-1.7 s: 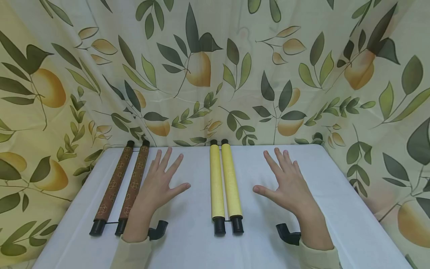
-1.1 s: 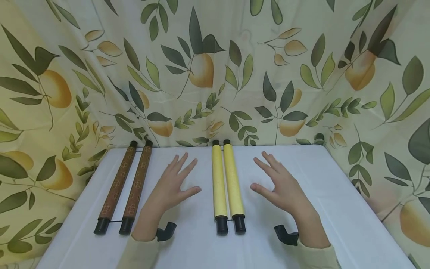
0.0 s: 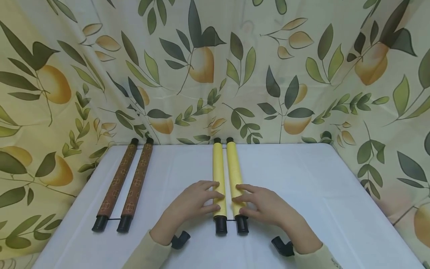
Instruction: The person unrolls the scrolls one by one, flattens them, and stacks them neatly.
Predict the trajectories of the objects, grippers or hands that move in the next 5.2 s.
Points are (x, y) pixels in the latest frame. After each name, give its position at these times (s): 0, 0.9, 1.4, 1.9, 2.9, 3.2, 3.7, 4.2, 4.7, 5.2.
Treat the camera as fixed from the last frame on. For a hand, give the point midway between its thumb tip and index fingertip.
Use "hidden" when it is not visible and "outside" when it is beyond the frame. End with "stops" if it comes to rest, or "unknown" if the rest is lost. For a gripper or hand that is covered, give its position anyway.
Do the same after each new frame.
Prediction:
left hand: (230, 203) (228, 203) (226, 202) (226, 201) (220, 202) (219, 202) (217, 204) (216, 203) (214, 202) (212, 201)
right hand: (244, 207) (248, 207) (250, 208) (251, 207) (250, 205) (250, 207) (254, 207) (257, 207) (260, 207) (262, 204)

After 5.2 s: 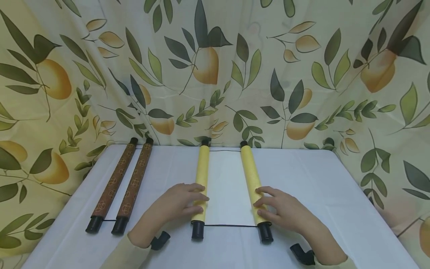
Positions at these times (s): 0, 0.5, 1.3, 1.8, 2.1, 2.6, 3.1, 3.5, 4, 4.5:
left hand: (212, 205) (209, 205) (207, 204) (207, 204) (206, 204) (205, 203) (204, 202) (202, 202) stops
right hand: (263, 210) (266, 207) (269, 207) (270, 207) (271, 206) (273, 206) (274, 206) (275, 206) (281, 207) (280, 208)

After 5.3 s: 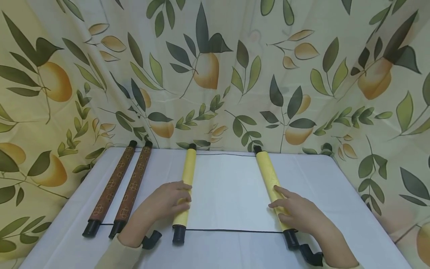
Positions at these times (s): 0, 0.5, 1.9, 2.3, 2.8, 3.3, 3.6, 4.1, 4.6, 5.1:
left hand: (197, 204) (196, 204) (191, 201) (190, 203) (190, 203) (187, 205) (184, 204) (181, 203) (179, 203) (175, 204)
right hand: (283, 212) (284, 211) (292, 210) (294, 209) (301, 211) (304, 213) (305, 215) stops

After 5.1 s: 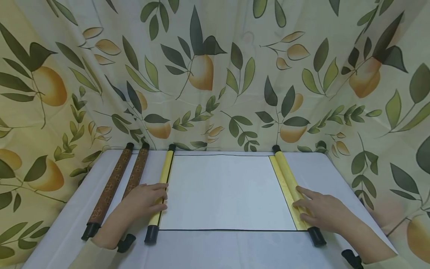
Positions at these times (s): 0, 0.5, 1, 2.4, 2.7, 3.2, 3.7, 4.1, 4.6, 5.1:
left hand: (173, 204) (171, 202) (166, 202) (182, 184) (181, 183) (178, 180) (144, 184) (119, 189) (114, 196) (127, 189)
right hand: (304, 212) (304, 212) (303, 212) (268, 191) (265, 186) (263, 182) (236, 181) (195, 183) (145, 191) (131, 191)

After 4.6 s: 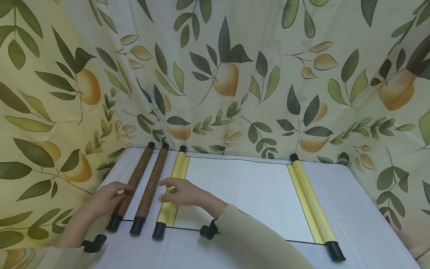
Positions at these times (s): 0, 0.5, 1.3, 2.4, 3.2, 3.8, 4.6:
brown patterned scroll: (142, 182) (147, 183) (150, 181) (220, 182) (234, 183) stops
left hand: (137, 192) (149, 186) (152, 181) (225, 179) (238, 178) (237, 178) (235, 176)
right hand: (167, 190) (154, 188) (161, 180) (230, 184) (247, 180) (248, 183) (249, 183)

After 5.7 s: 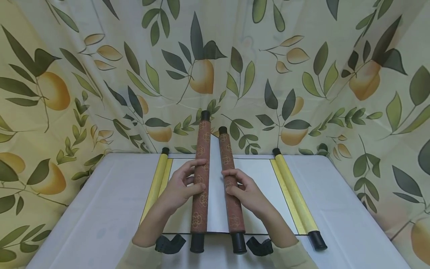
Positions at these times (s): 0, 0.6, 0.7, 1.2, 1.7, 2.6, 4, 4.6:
left hand: (213, 173) (210, 171) (210, 171) (207, 170) (206, 169) (205, 168) (202, 167) (200, 167)

